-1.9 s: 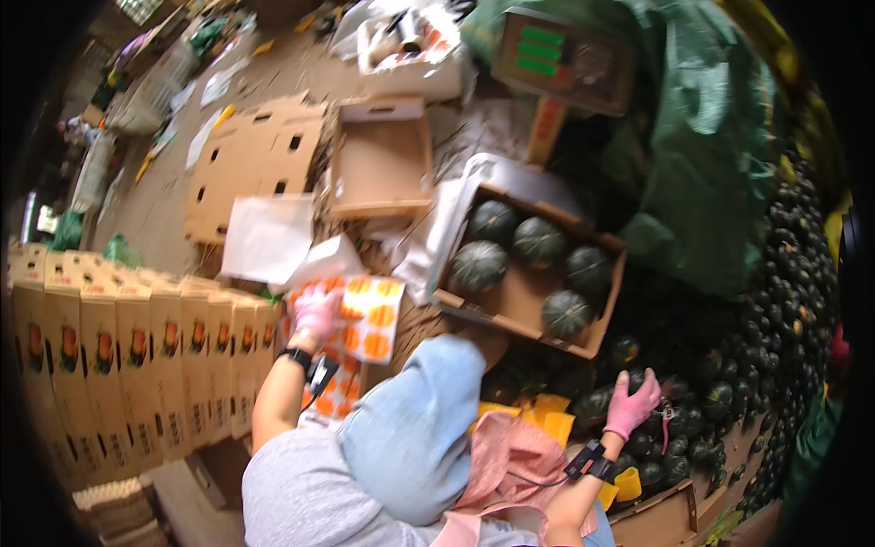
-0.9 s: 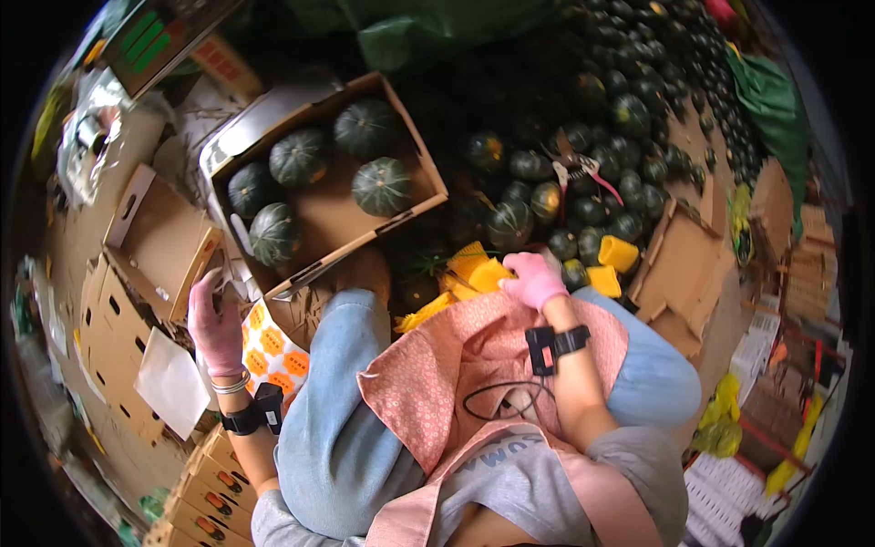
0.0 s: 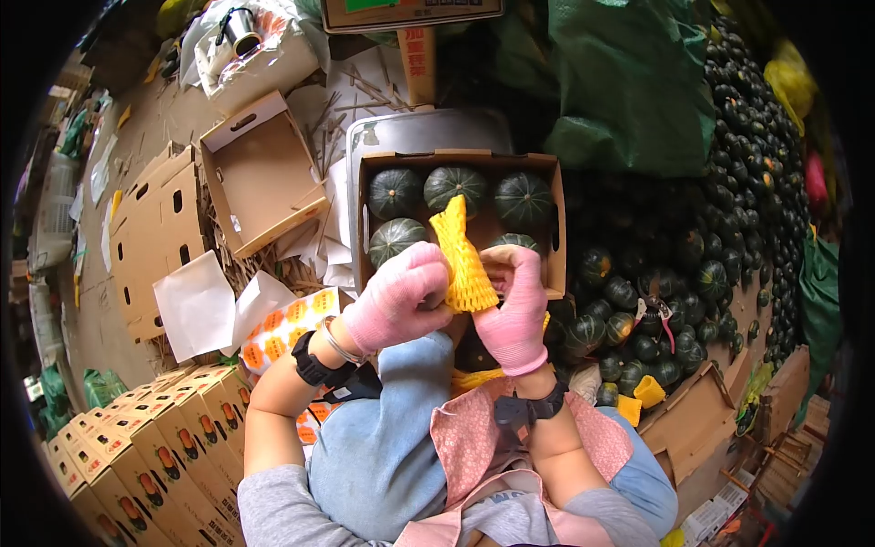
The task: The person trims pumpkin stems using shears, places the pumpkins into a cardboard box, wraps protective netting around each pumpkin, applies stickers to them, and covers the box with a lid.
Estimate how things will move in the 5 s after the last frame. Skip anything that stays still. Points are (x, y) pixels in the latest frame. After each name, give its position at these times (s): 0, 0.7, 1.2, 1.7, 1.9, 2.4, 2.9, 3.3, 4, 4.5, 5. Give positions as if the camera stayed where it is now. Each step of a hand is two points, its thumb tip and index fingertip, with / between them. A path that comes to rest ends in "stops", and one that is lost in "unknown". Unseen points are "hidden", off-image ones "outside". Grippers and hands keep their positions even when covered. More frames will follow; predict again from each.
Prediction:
dark green pumpkin: (454, 190) (454, 190) (454, 190) (454, 190) (454, 190) (454, 190) (526, 212) (527, 204) (526, 201) (475, 216) (463, 214)
yellow foam net sleeve: (462, 260) (464, 298) (473, 303) (447, 347) (439, 331) (448, 207) (527, 199) (526, 201) (527, 173) (478, 218) (462, 214)
yellow foam net sleeve: hidden hidden hidden hidden hidden hidden (561, 332) (561, 332) (561, 332) (561, 332) (540, 333)
left hand: (447, 308)/(439, 299) (448, 308)/(460, 282) (457, 320)/(459, 296) (430, 373)/(433, 369) (410, 272)/(423, 283) (450, 169)/(442, 167) (529, 179)/(524, 171) (507, 161)/(507, 163) (540, 230)/(529, 165) (460, 243)/(506, 166) (486, 268)/(505, 242)
right hand: (466, 280)/(488, 257) (477, 298)/(471, 282) (476, 285)/(458, 264) (459, 334)/(467, 332) (465, 348)/(431, 333) (481, 195)/(468, 194) (567, 196)/(565, 197) (573, 178)/(568, 181) (560, 195)/(562, 180) (512, 260)/(515, 234) (527, 330)/(545, 340)

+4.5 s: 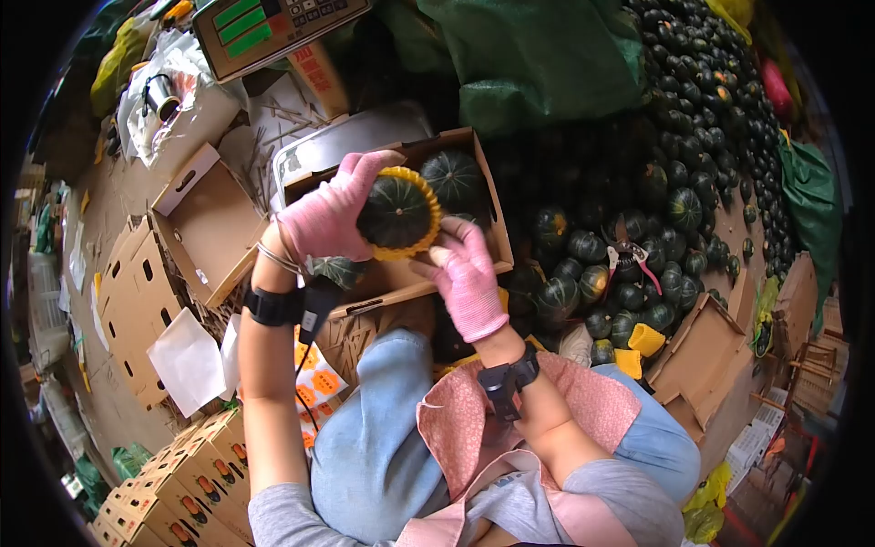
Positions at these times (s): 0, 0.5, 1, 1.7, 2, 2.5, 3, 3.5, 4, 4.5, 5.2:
dark green pumpkin: (459, 242) (459, 242) (459, 242) (459, 242) (459, 242) (459, 242) (459, 242) (393, 232) (383, 218) (384, 218) (446, 229)
yellow foam net sleeve: (402, 213) (382, 211) stops
yellow foam net sleeve: (502, 299) (497, 311) (438, 268) (420, 304) (428, 307) (428, 338) (455, 276) (385, 225) (381, 219) (383, 189) (439, 226)
left hand: (382, 244)/(401, 157) (414, 262)/(422, 231) (457, 283)/(454, 263) (408, 294)/(425, 265) (435, 295)/(425, 277) (404, 284)/(429, 287) (455, 253)/(456, 237) (370, 203)/(370, 197) (352, 184)/(344, 176) (400, 255)/(367, 179) (410, 296)/(426, 276)
right hand: (440, 246)/(439, 219) (490, 310)/(513, 315) (481, 281)/(488, 259) (464, 288)/(446, 259) (465, 264)/(448, 253) (499, 321)/(464, 322) (476, 245)/(467, 244) (415, 197)/(417, 188) (418, 179)/(423, 183) (406, 213)/(410, 192) (437, 251)/(438, 202)

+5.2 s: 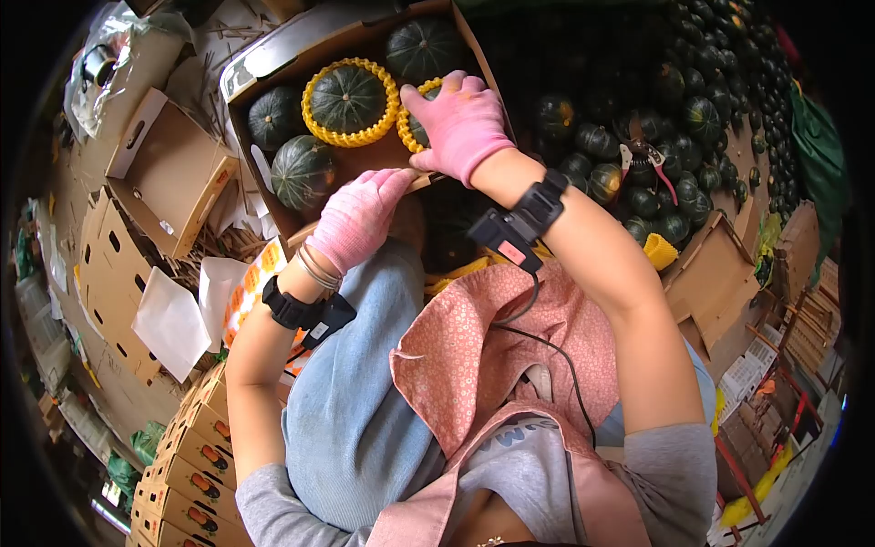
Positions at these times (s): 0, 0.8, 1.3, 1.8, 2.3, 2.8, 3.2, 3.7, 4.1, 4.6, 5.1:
dark green pumpkin: (422, 52) (422, 52) (422, 52) (422, 52) (422, 52) (422, 52) (401, 52) (374, 54) (411, 68) (322, 128) (347, 106)
yellow foam net sleeve: (421, 115) (447, 118) stops
yellow foam net sleeve: hidden (480, 171) (417, 145) (396, 130) (412, 162) (377, 225) (425, 67) (384, 95) (404, 63) (318, 120) (344, 100)
left hand: (393, 201)/(410, 176) (476, 230)/(460, 203) (418, 189)/(418, 177) (354, 155)/(364, 124) (386, 169)/(389, 143) (298, 143)/(336, 133) (417, 25)/(403, 21) (354, 72)/(348, 68) (382, 31)/(377, 36) (282, 104)/(283, 100) (287, 80)/(290, 88)
right hand: (421, 144)/(419, 88) (481, 222)/(493, 202) (441, 172)/(458, 98) (441, 153)/(428, 113) (420, 144)/(411, 109) (415, 252)/(384, 242) (448, 41)/(448, 42) (406, 58)/(402, 60) (420, 37)/(404, 40) (342, 85)/(347, 73) (367, 47)/(367, 51)

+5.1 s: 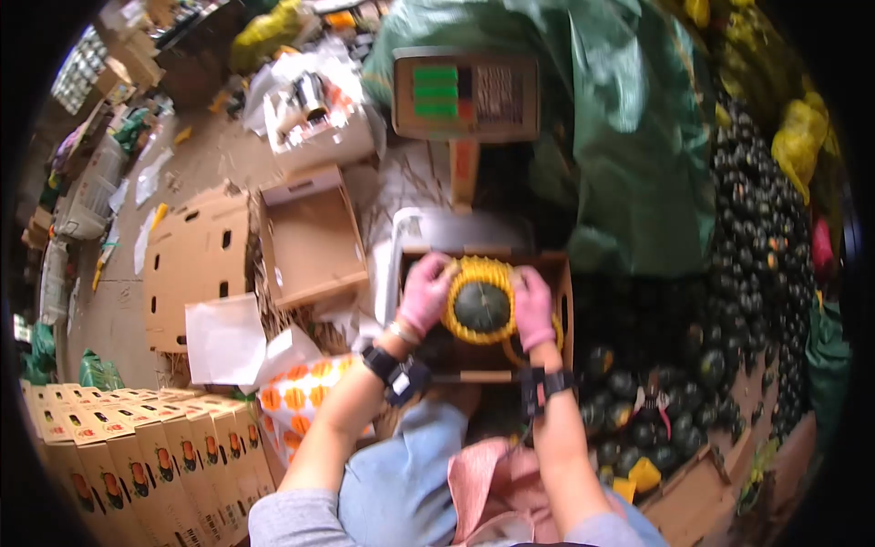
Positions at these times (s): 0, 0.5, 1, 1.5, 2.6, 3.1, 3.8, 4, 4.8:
dark green pumpkin: (481, 305) (477, 312) (480, 302) (540, 271) (541, 292) stops
yellow foam net sleeve: hidden hidden hidden (491, 317) (472, 316) (475, 305) stops
yellow foam net sleeve: (481, 299) (477, 304) (478, 303) (535, 264) (541, 294) stops
yellow foam net sleeve: (644, 475) (644, 475) (644, 475) (644, 475) (644, 475) (572, 381) (497, 365) (485, 353) (416, 355)
left hand: (459, 266)/(456, 271) (466, 307)/(472, 282) (472, 303)/(467, 265) (500, 284)/(497, 276) (493, 281)/(489, 271) (572, 400)/(552, 386) (470, 354)/(480, 344) (472, 345)/(478, 334) (415, 325)/(410, 326)
right hand: (512, 273)/(509, 275) (507, 311)/(496, 296) (496, 296)/(509, 268) (519, 285)/(553, 240) (612, 375)/(633, 370) (559, 391)/(560, 398) (518, 360)/(512, 348) (497, 338)/(490, 326) (454, 343)/(445, 347)

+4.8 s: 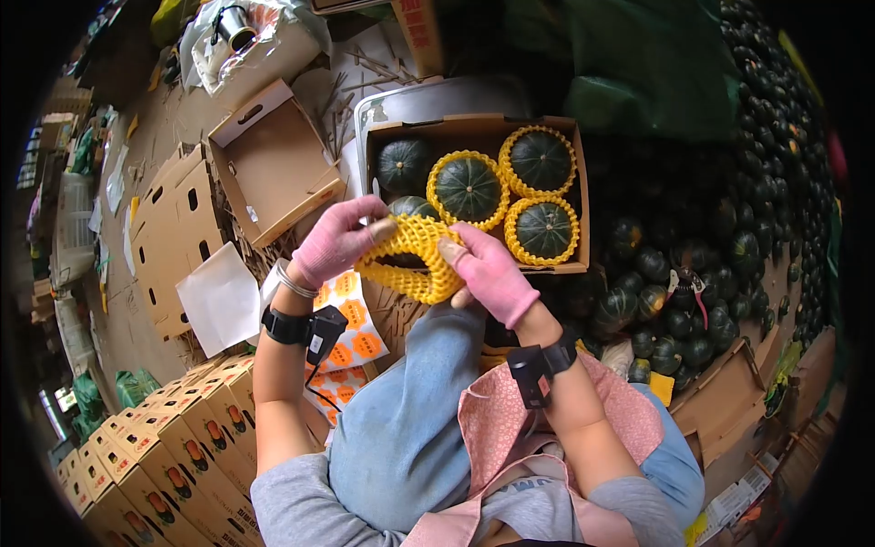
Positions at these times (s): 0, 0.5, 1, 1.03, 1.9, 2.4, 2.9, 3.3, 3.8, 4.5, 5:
dark green pumpkin: (412, 215) (412, 228) (469, 176) (469, 176) (467, 168) (467, 167) (414, 223) (412, 221) (424, 235) (418, 239) (418, 239)
dark green pumpkin: (405, 165) (405, 165) (405, 165) (405, 165) (405, 165) (405, 165) (405, 165) (405, 165) (405, 165) (415, 165) (511, 195)
yellow foam net sleeve: (410, 257) (418, 238) (471, 169) (471, 169) (465, 169) (464, 168) (414, 227) (412, 225) (425, 235) (418, 242) (418, 242)
yellow foam net sleeve: (660, 388) (660, 388) (660, 388) (660, 388) (660, 388) (660, 388) (660, 388) (660, 388) (660, 388) (660, 374) (606, 238)
left hand: (393, 226)/(390, 227) (406, 194)/(409, 186) (438, 137)/(437, 131) (435, 135)/(436, 131) (458, 197)/(445, 133) (452, 202)/(445, 136) (381, 252)/(405, 158) (380, 240)/(401, 169) (390, 258)/(425, 211) (415, 192)/(411, 133) (586, 324)/(585, 260)
right hand: (444, 238)/(435, 243) (465, 215)/(443, 202) (505, 137)/(507, 132) (504, 133)/(505, 132) (503, 153)/(484, 133) (510, 150)/(492, 131) (474, 241)/(476, 202) (468, 248)/(458, 221) (461, 247)/(449, 224) (655, 378)/(661, 377) (603, 277)/(611, 274)

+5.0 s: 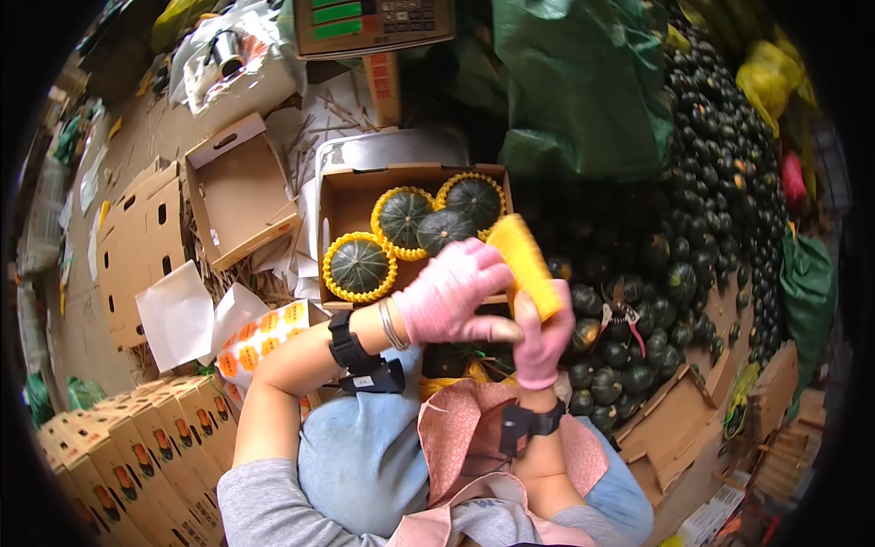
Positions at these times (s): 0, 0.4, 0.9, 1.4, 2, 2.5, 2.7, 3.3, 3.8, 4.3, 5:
dark green pumpkin: (446, 231) (446, 231) (446, 231) (446, 231) (446, 231) (417, 236) (397, 225) (401, 215) (405, 218) (380, 179) (351, 207)
yellow foam net sleeve: (525, 265) (486, 286) (476, 248) (461, 293) (436, 306) (414, 230) (393, 214) (397, 212) (401, 212) (367, 171) (344, 201)
left hand: (509, 341)/(506, 285) (480, 296)/(480, 289) (449, 257)/(461, 252) (453, 295)/(461, 276) (411, 253)/(438, 266) (395, 207)/(397, 200) (377, 191)/(379, 187) (408, 238)/(396, 193) (412, 247)/(395, 182) (323, 203)/(309, 173) (323, 224)/(311, 204)
right hand: (522, 299)/(532, 298) (497, 301)/(498, 281) (493, 277)/(499, 257) (493, 273)/(476, 264) (503, 299)/(482, 287) (453, 221)/(454, 216) (427, 197)/(429, 190) (433, 223)/(427, 203) (434, 222)/(433, 197) (355, 201)/(405, 140) (335, 228)/(349, 182)

